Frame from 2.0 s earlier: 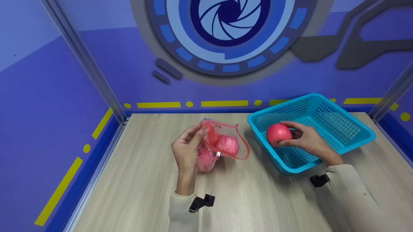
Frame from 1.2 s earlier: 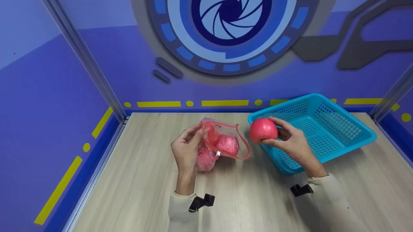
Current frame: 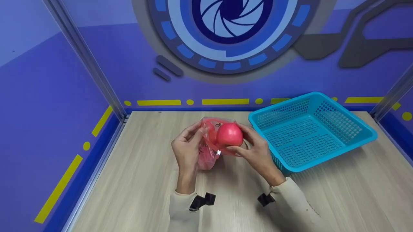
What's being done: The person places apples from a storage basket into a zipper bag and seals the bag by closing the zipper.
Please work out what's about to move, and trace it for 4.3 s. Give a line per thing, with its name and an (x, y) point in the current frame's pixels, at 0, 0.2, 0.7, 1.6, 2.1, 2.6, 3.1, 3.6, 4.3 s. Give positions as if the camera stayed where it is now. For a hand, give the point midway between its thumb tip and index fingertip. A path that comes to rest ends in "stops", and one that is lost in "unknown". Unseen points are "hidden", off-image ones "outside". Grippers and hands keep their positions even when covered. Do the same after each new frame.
red apple: (229, 136) (225, 135) (215, 138) hidden hidden hidden hidden hidden hidden
clear zipper bag with red seal: (211, 144) (210, 146) (211, 150) (218, 143) (219, 139) (218, 139) (218, 137) (219, 135) (218, 133)
left hand: (204, 128) (204, 128) (204, 128) (204, 129) (223, 150) (222, 155) (208, 151) (195, 141) (192, 137)
right hand: (234, 137) (230, 137) (227, 137) (233, 127) (236, 125) (243, 123) (253, 123) (258, 125) (259, 127)

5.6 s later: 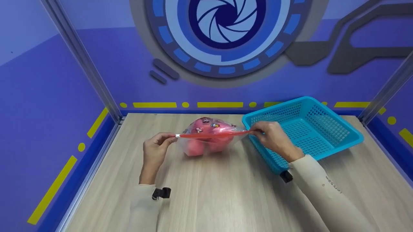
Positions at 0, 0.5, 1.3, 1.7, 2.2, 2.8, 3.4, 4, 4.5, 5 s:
clear zipper bag with red seal: (208, 137) (209, 136) (212, 131) (213, 130) (213, 130) (209, 134) stops
left hand: (178, 139) (180, 141) (188, 142) (190, 144) (190, 143) (188, 147) (183, 143) (181, 140) (179, 140) (177, 141)
right hand: (251, 135) (251, 135) (195, 144) (191, 143) (196, 143) (203, 144) (211, 141) (223, 137) (230, 137) (241, 136)

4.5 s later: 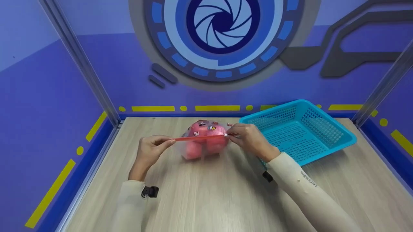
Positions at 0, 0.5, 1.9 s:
left hand: (177, 142) (175, 143) (179, 166)
right hand: (227, 139) (238, 138) (248, 156)

